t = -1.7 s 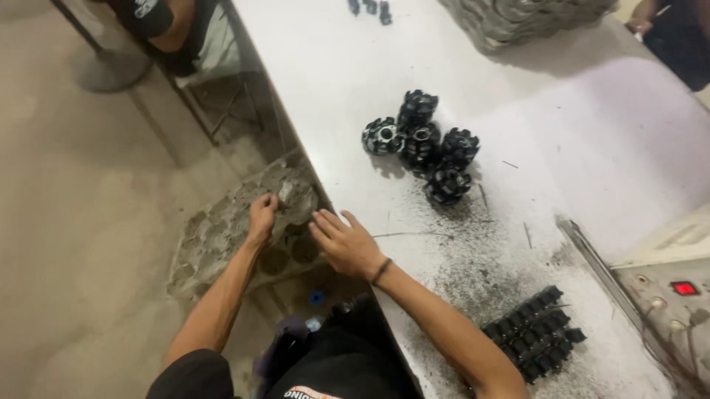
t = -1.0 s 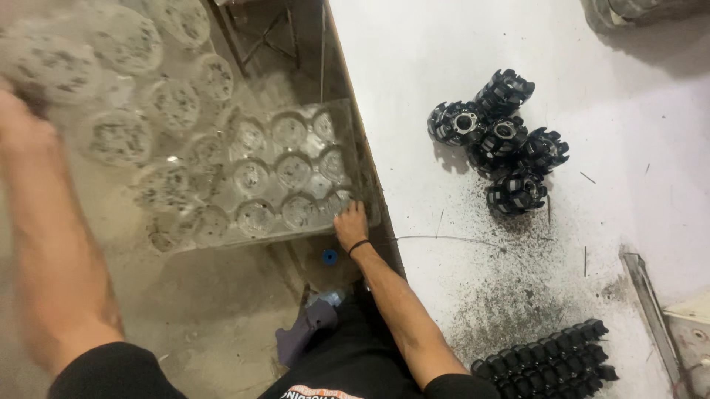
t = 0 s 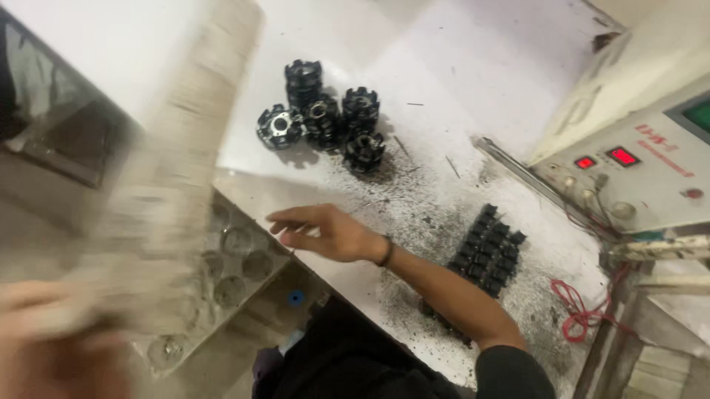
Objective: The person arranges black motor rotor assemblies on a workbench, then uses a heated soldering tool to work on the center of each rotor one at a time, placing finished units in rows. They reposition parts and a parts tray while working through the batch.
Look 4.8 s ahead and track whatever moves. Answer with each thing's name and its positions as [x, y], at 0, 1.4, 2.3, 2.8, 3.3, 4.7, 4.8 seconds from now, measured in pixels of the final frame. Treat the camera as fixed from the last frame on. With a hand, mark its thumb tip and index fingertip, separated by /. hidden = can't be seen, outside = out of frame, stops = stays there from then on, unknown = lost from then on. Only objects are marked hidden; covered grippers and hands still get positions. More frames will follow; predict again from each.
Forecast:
clear plastic parts tray: [166, 188] [374, 179] [385, 200] stops
bunch of small black plastic parts: hidden hidden [494, 194] [482, 172] [466, 166] [464, 142] [460, 144]
left hand: [107, 300]/[76, 282] [383, 175]/[386, 150] [388, 176]/[393, 152] [386, 175]/[395, 152] [395, 180]/[402, 155] [448, 321]/[468, 287] [457, 331]/[464, 290]
right hand: [284, 242]/[269, 220] [497, 187]/[475, 189] [493, 202]/[483, 193] [493, 253]/[470, 247] [465, 175]/[457, 166] [482, 185]/[473, 174] [464, 162]/[459, 145]

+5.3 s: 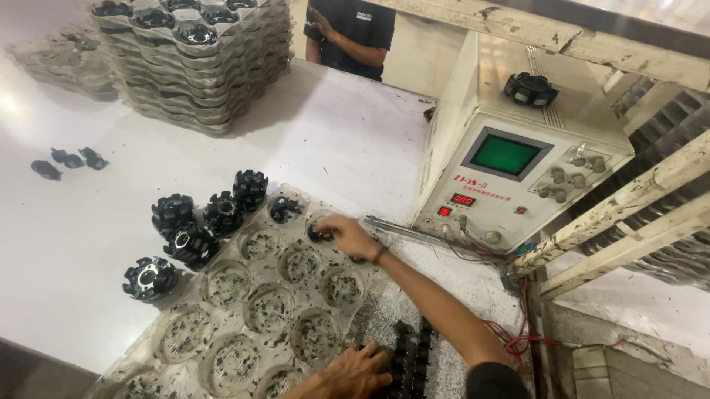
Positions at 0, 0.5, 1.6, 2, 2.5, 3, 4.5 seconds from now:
bunch of small black plastic parts: hidden [394, 332] [342, 286] stops
bunch of small black plastic parts: hidden hidden [416, 294] [310, 332] stops
left hand: [380, 389]/[383, 381] [374, 397]/[380, 384] [275, 233]/[268, 222] [282, 231]/[273, 229] [311, 262]/[296, 248] [396, 397]/[402, 365] [295, 312]/[282, 280]
right hand: [335, 238]/[313, 232] [400, 342]/[383, 334] [421, 305]/[405, 291] [328, 321]/[296, 322] [436, 349]/[412, 352] [419, 355]/[405, 344] outside

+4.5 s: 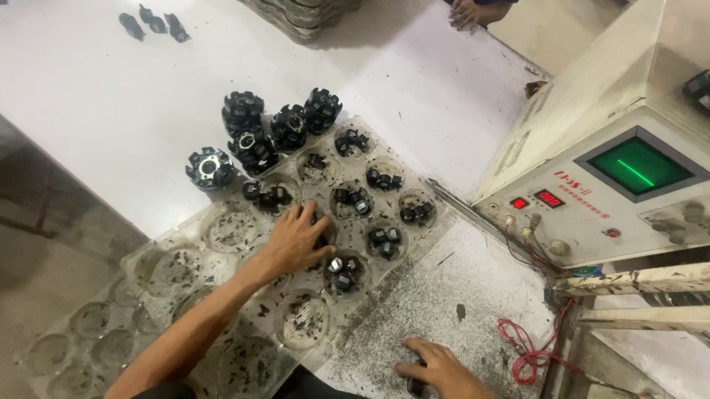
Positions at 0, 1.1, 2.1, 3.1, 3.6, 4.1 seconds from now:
clear plastic parts tray: [283, 255] [283, 255] [283, 241] [400, 89] [433, 74] [433, 74]
black rotor assembly: [322, 109] [322, 109] [322, 109] [322, 109] [304, 75] [402, 215]
black rotor assembly: [290, 125] [290, 125] [290, 125] [290, 125] [290, 125] [277, 103]
bunch of small black plastic parts: [352, 142] [352, 142] [352, 142] [409, 27] [426, 6] [426, 6]
bunch of small black plastic parts: [384, 178] [384, 178] [384, 178] [440, 52] [455, 24] [455, 24]
bunch of small black plastic parts: [417, 212] [417, 212] [417, 212] [468, 71] [483, 38] [483, 38]
bunch of small black plastic parts: [384, 242] [384, 242] [384, 242] [451, 91] [476, 58] [476, 58]
bunch of small black plastic parts: [345, 273] [345, 273] [345, 273] [438, 110] [469, 79] [469, 79]
left hand: [335, 247]/[331, 213] [287, 207]/[289, 187] [194, 253]/[179, 251] [395, 124]/[372, 117] [311, 87]/[311, 52] [304, 102]/[277, 61]
right hand: [407, 396]/[394, 364] [322, 206]/[328, 193] [386, 247]/[396, 247] [417, 204]/[423, 196] [403, 204]/[412, 194] [382, 223]/[405, 199]

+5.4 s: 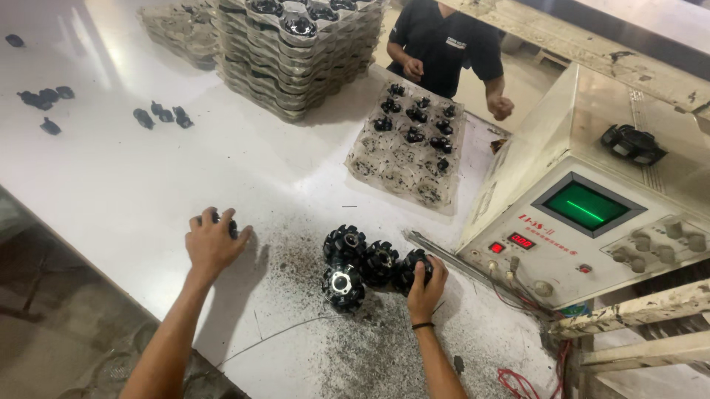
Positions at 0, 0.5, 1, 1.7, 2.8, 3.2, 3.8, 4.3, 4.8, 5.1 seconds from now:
black rotor assembly: [416, 269] [418, 268] [422, 267] [462, 360] [514, 342] [521, 324] stops
black rotor assembly: hidden hidden hidden [421, 284] outside [509, 358] [506, 366] stops
black rotor assembly: hidden hidden hidden hidden [409, 285] [409, 285] [422, 291] outside outside outside
black rotor assembly: hidden hidden hidden hidden hidden hidden hidden [421, 297] outside outside
black rotor assembly: [344, 286] [344, 286] [344, 286] [348, 297] [351, 309] stops
black rotor assembly: [223, 226] [325, 252] [324, 267] stops
left hand: [254, 229]/[233, 209] [362, 266]/[342, 234] [293, 323]/[285, 294] [361, 321]/[352, 296] [496, 356]/[505, 343] [510, 341]/[518, 329] [429, 313]/[427, 286] [418, 312]/[420, 293] outside outside/[489, 394]
right hand: [420, 263]/[428, 256] [423, 265]/[429, 260] [408, 266]/[425, 262] [464, 378]/[471, 369] outside [481, 372]/[499, 368] [483, 387]/[501, 371] outside outside outside

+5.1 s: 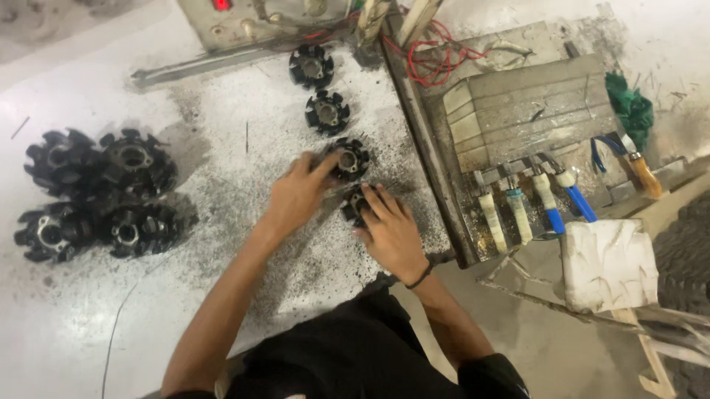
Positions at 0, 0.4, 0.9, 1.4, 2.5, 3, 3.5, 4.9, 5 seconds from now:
black rotor assembly: [135, 163] [141, 160] [361, 261] [383, 251] [359, 250] stops
black rotor assembly: [139, 228] [139, 228] [139, 228] [139, 228] [142, 221] [153, 222] [154, 224] [197, 217] [203, 205]
left hand: [326, 181]/[330, 155] [172, 177]/[138, 170] [369, 289]/[351, 262] [357, 230]/[361, 208] [170, 232]/[155, 223] [174, 230]/[160, 223] [174, 234]/[160, 224] [228, 235]/[177, 218] [232, 231]/[184, 220]
right hand: [357, 234]/[365, 212] [356, 236]/[359, 213] [374, 248]/[370, 228] [368, 274]/[386, 254] [436, 364]/[425, 391] [468, 346]/[466, 394] [421, 369]/[408, 398] [227, 224]/[217, 203] [223, 213]/[225, 193]

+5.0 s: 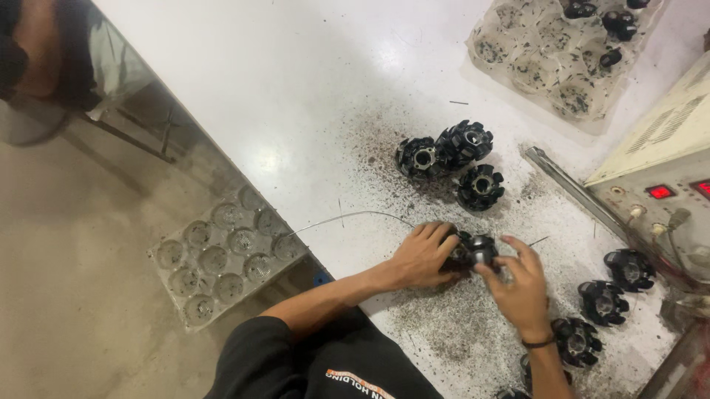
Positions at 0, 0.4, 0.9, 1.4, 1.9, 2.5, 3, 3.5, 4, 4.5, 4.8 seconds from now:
black rotor assembly: [480, 253] [535, 265] [553, 271] [600, 244] stops
black rotor assembly: [453, 250] [493, 304] [521, 309] [570, 275] stops
black rotor assembly: [478, 186] [478, 186] [478, 186] [478, 186] [486, 193] [526, 313] [551, 308] [544, 304] [548, 312] stops
black rotor assembly: hidden hidden hidden hidden hidden [479, 202] [481, 202] [521, 347] stops
black rotor assembly: [466, 142] [466, 142] [466, 142] [466, 142] [466, 142] [466, 142] [466, 142] [466, 142] [466, 142] [483, 207] [483, 387]
left hand: [457, 277]/[454, 240] [469, 321]/[487, 303] [532, 283]/[544, 271] [585, 256]/[601, 242] [482, 220]/[484, 196] [532, 287]/[550, 274] [502, 235]/[509, 211] [514, 353]/[522, 332] [525, 292]/[545, 273] [486, 232]/[487, 209] [453, 382]/[480, 376]
right hand: [480, 270]/[495, 263] [517, 265]/[536, 266] [494, 320]/[517, 320] [539, 280]/[563, 281] [542, 285]/[562, 282] [498, 326]/[518, 327] [522, 323]/[548, 319] [523, 341]/[534, 328] [490, 355]/[511, 350] [487, 356]/[508, 351] [499, 374]/[515, 355]

